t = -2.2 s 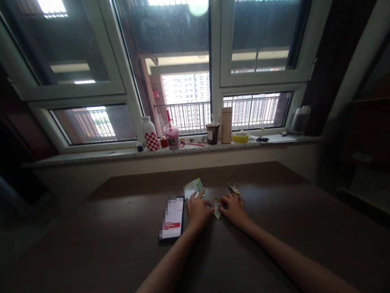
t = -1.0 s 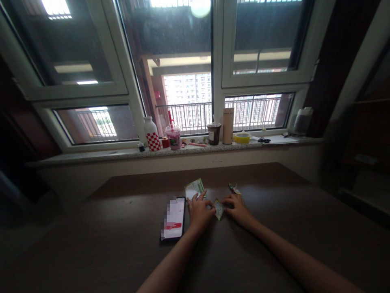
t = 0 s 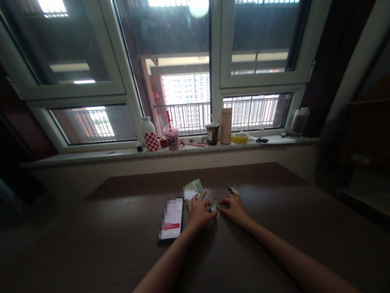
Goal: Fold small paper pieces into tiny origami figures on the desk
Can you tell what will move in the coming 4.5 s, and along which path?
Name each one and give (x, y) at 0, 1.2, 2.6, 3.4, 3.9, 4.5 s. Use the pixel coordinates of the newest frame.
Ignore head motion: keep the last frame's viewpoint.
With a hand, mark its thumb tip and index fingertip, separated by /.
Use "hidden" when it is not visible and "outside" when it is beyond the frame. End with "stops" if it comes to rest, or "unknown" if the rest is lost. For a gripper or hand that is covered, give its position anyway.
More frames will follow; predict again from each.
left hand: (217, 213)/(213, 209) (216, 214)/(212, 209) (213, 203)/(213, 204) (213, 202)/(212, 203) (210, 199)/(211, 200) (209, 202)/(212, 199)

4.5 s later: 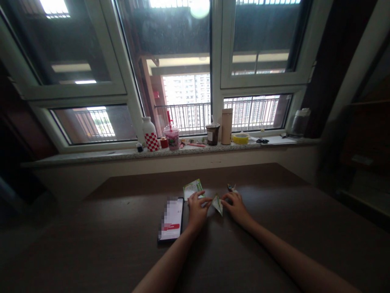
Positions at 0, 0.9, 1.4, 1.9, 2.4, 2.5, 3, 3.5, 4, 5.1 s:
small folded green and white origami paper: (218, 205) (217, 208) (215, 211) (216, 210) (215, 211) (216, 210) (216, 210) (216, 211) stops
left hand: (210, 203)/(213, 200) (213, 207)/(214, 204) (213, 210)/(212, 209) (212, 209)/(213, 208) (211, 209)/(212, 208) (211, 209)/(212, 209) (212, 208)/(212, 209) (213, 209)/(213, 208) (216, 213)/(217, 210) (214, 207)/(214, 209)
right hand: (221, 201)/(221, 202) (220, 203)/(219, 204) (219, 208)/(218, 207) (219, 208)/(219, 207) (214, 210)/(219, 208) (214, 211)/(219, 208) (217, 220)/(218, 208) (217, 207)/(218, 205) stops

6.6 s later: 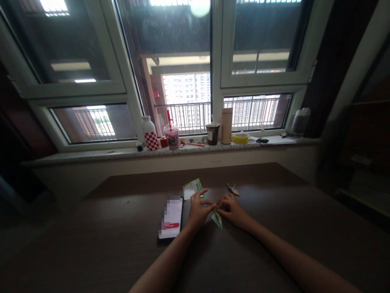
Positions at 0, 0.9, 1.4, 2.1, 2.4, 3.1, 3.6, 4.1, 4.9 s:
left hand: (214, 206)/(215, 205) (213, 201)/(213, 204) (214, 210)/(214, 208) (214, 207)/(215, 204) (212, 207)/(214, 205) (213, 210)/(214, 206) (217, 219)/(215, 207) (214, 216)/(215, 207) (213, 213)/(214, 206)
right hand: (217, 210)/(218, 211) (221, 207)/(221, 208) (219, 207)/(220, 208) (216, 207)/(218, 206) (219, 207)/(218, 206) (219, 209)/(218, 207) (219, 211)/(217, 208) (219, 219)/(218, 208) (219, 211)/(217, 208)

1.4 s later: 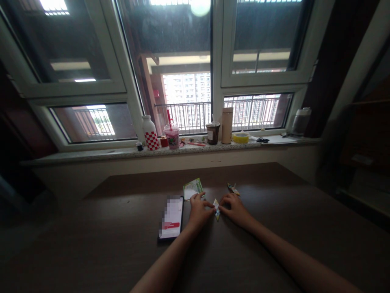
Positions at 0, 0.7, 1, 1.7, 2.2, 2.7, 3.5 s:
left hand: (214, 209)/(215, 207) (214, 207)/(215, 204) (212, 207)/(214, 205) (214, 209)/(214, 206) (218, 218)/(215, 207) (214, 216)/(215, 206) (214, 213)/(215, 206)
right hand: (219, 207)/(220, 208) (216, 206)/(218, 206) (219, 207)/(218, 206) (219, 209)/(218, 207) (220, 211)/(218, 207) (219, 218)/(219, 208) (219, 211)/(218, 207)

